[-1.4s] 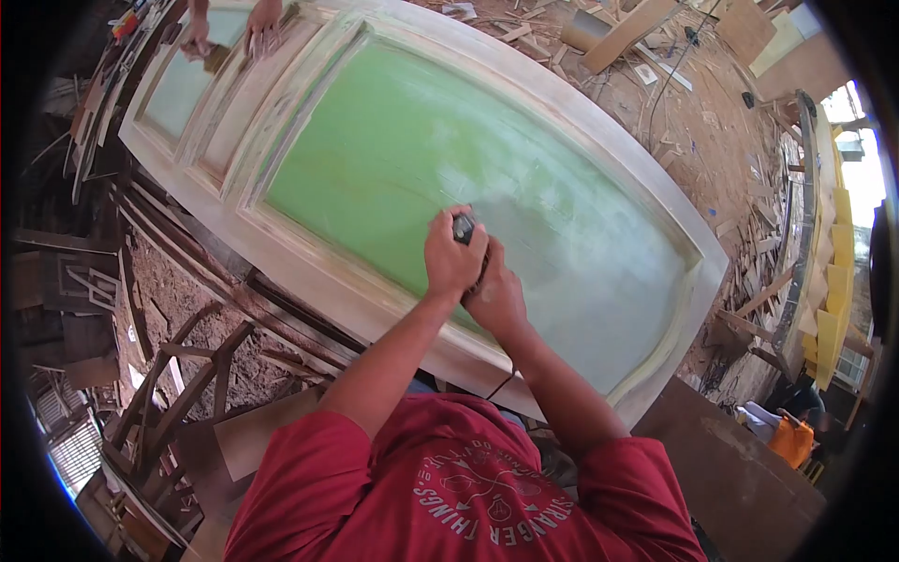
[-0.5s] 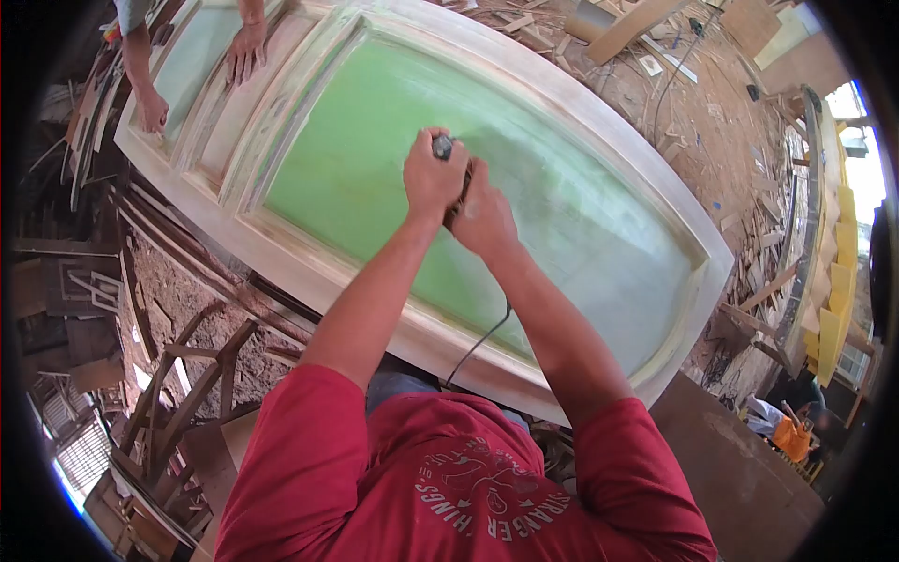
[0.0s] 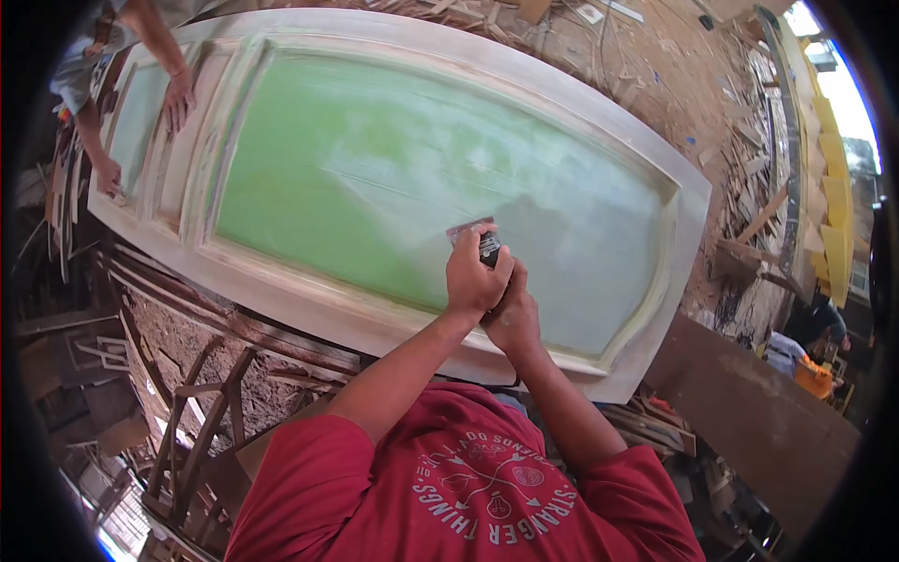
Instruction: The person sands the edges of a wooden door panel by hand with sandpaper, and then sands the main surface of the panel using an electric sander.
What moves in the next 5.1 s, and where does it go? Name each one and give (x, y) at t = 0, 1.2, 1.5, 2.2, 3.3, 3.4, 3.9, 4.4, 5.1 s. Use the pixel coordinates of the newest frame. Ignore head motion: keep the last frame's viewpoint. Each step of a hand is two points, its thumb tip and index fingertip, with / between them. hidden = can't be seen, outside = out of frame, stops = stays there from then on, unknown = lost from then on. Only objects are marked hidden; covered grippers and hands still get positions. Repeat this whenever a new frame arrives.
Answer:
corded electric sander: (486, 250) (545, 261) (516, 246) (498, 239) (486, 226) (456, 219) (427, 212) (571, 261) (616, 283)
left hand: (503, 245)/(490, 227) (561, 259)/(554, 243) (518, 237)/(514, 222) (478, 185)/(464, 195) (437, 268)/(491, 185) (407, 255)/(451, 178) (392, 246)/(410, 181) (539, 276)/(580, 230) (596, 291)/(636, 253)
right hand: (476, 296)/(509, 255) (522, 294)/(559, 268) (484, 281)/(524, 247) (470, 247)/(488, 209) (438, 236)/(443, 215) (411, 233)/(414, 218) (382, 229)/(382, 217) (531, 266)/(534, 251) (590, 280)/(596, 265)

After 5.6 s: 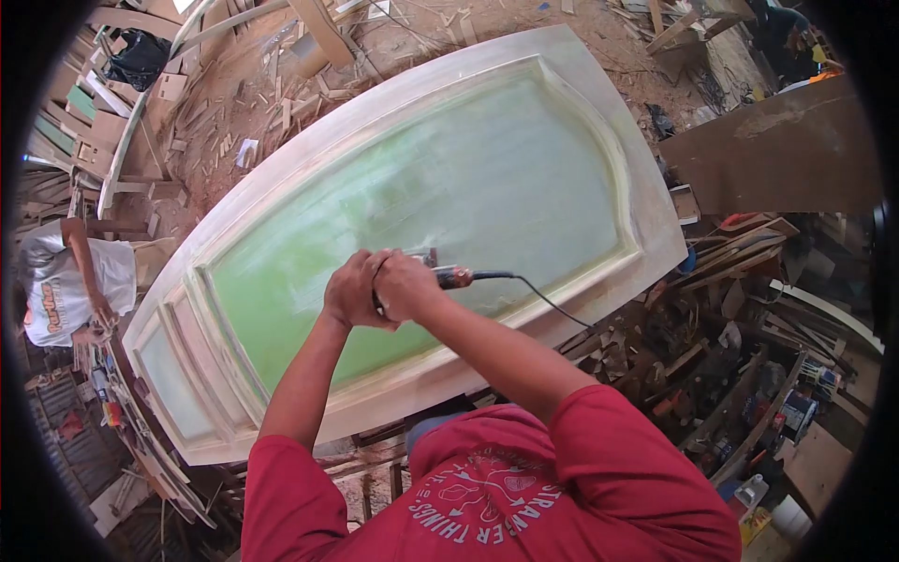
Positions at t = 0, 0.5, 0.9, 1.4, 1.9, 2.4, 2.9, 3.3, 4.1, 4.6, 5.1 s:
corded electric sander: (419, 274) (403, 315) (504, 276) (608, 232) (556, 275) (419, 338) (417, 343) (521, 300) (568, 253) (425, 275) (345, 288)
left hand: (397, 316)/(387, 250) (384, 361)/(377, 298) (472, 312)/(500, 246) (585, 240)/(612, 196) (528, 294)/(552, 239) (411, 380)/(407, 321) (409, 387)/(394, 329) (504, 333)/(513, 271) (548, 276)/(558, 218) (412, 298)/(385, 241) (290, 255)/(295, 270)
right hand: (397, 311)/(388, 280) (380, 345)/(376, 315) (469, 290)/(476, 269) (577, 222)/(590, 209) (526, 278)/(532, 256) (406, 364)/(406, 333) (399, 370)/(394, 336) (497, 314)/(501, 289) (541, 258)/(544, 240) (390, 284)/(391, 255) (315, 303)/(310, 270)

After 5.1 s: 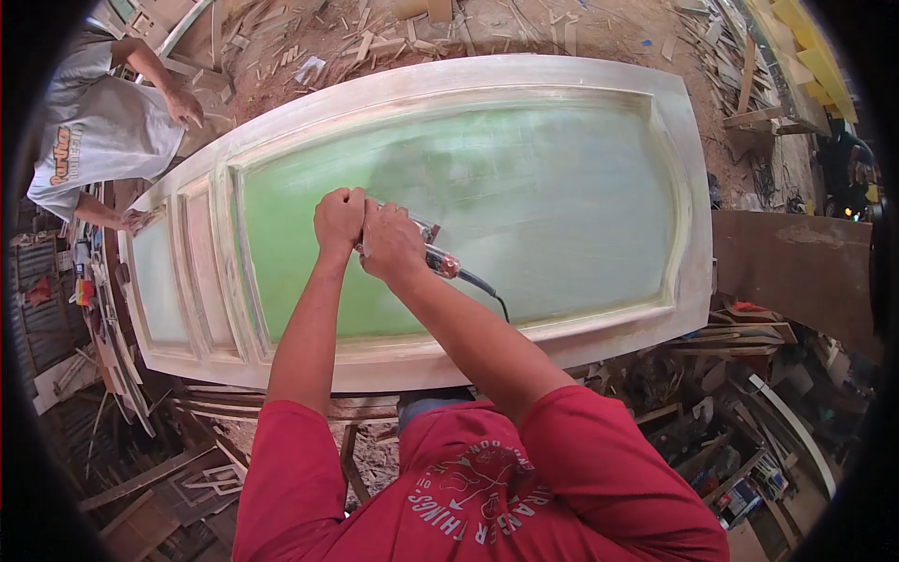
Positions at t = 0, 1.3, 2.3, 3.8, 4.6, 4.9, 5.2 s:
corded electric sander: (407, 244) (616, 195) (370, 213) (657, 158) (434, 141) (389, 160) (423, 152)
left hand: (359, 189)/(356, 207) (623, 145)/(606, 155) (318, 163)/(320, 181) (590, 206)/(583, 184) (462, 119)/(405, 127) (398, 145)/(356, 136) (431, 154)/(408, 126)
right hand: (369, 250)/(377, 213) (600, 186)/(622, 161) (333, 220)/(336, 187) (654, 138)/(679, 147) (410, 156)/(436, 121) (400, 218)/(416, 168) (610, 279)/(636, 264)

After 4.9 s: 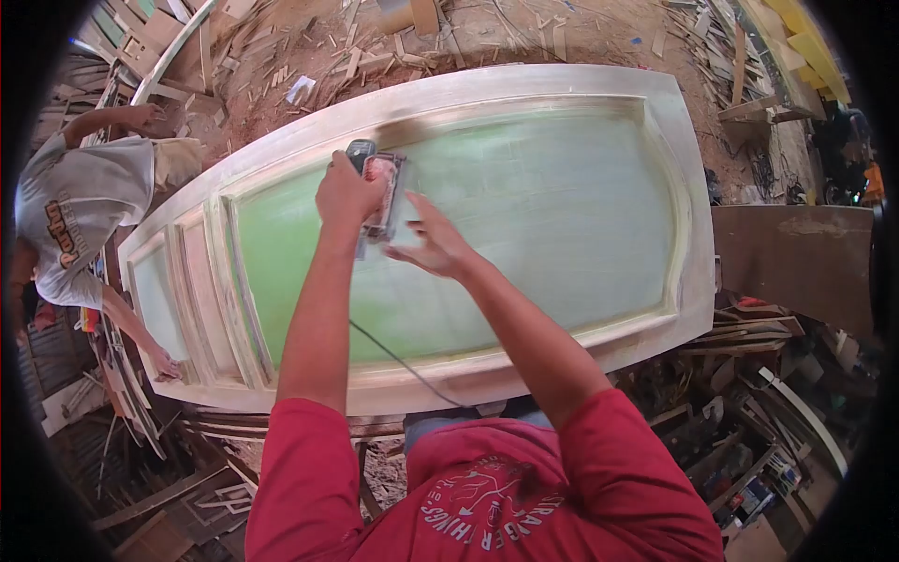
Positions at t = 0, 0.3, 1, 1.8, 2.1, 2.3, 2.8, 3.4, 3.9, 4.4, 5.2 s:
corded electric sander: (375, 187) (408, 178) (590, 151) (459, 173) (419, 177) (438, 172) (563, 151) (574, 154) (441, 162) (360, 178) (570, 133)
left hand: (383, 172)/(340, 164) (416, 180)/(392, 151) (614, 158)/(592, 132) (479, 180)/(457, 150) (437, 181)/(413, 154) (452, 178)/(431, 150) (581, 161)/(558, 134) (594, 164)/(571, 132) (465, 162)/(436, 133) (379, 176)/(350, 158) (589, 140)/(567, 111)
right hand: (388, 248)/(403, 195) (609, 292)/(636, 276) (616, 299)/(645, 280) (603, 297)/(635, 282) (542, 317)/(574, 293) (542, 319)/(571, 294) (542, 322)/(566, 294) stops

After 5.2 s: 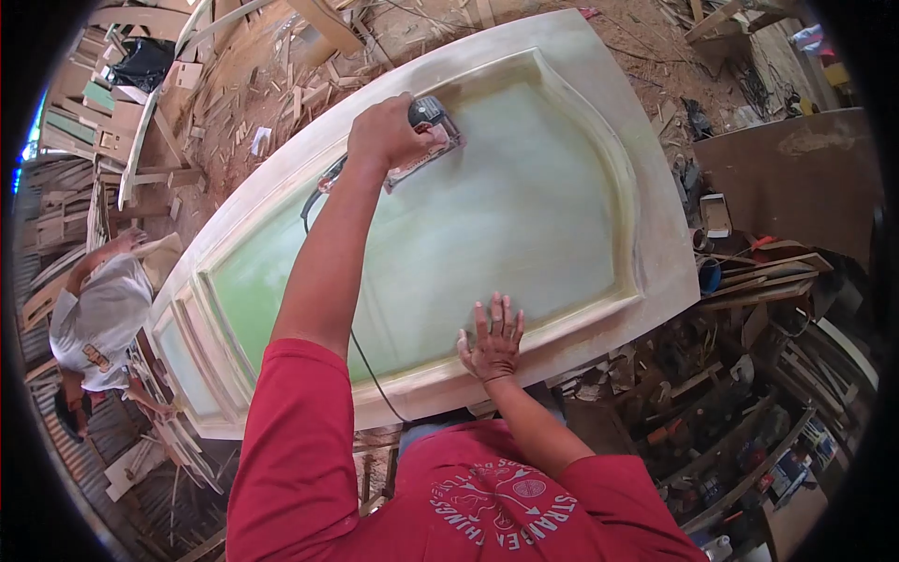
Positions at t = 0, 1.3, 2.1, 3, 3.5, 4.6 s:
corded electric sander: (414, 140) (270, 226) (295, 217) (416, 163) (302, 221) (326, 220)
left hand: (437, 139)/(408, 116) (282, 223)/(262, 209) (300, 220)/(286, 200) (438, 162)/(410, 138) (316, 220)/(294, 199) (333, 231)/(321, 197)

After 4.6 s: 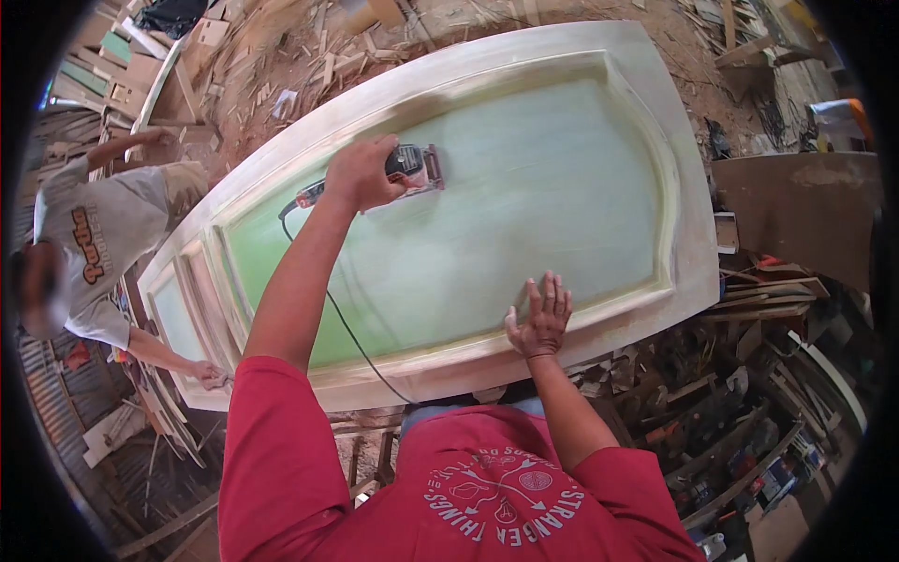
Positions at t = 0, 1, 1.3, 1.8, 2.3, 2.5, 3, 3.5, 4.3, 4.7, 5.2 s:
corded electric sander: (395, 173) (462, 137) (378, 168) (297, 210) (383, 160) (448, 137) (539, 122) (447, 125) (292, 207) (375, 170) (494, 126)
left hand: (401, 185)/(393, 148) (483, 142)/(452, 113) (388, 170)/(369, 141) (298, 208)/(280, 189) (396, 160)/(372, 138) (466, 137)/(438, 114) (566, 126)/(539, 99) (480, 126)/(450, 100) (302, 206)/(286, 183) (383, 158)/(355, 153) (518, 87)/(491, 93)
right hand: (514, 311)/(532, 278) (514, 312)/(531, 278) (514, 312)/(531, 278) (515, 312)/(531, 279) (514, 312)/(532, 278) (514, 312)/(531, 278) (574, 95)/(578, 94) (462, 85)/(473, 91) (292, 164)/(301, 165) (356, 126)/(369, 126) (488, 69)/(497, 67)

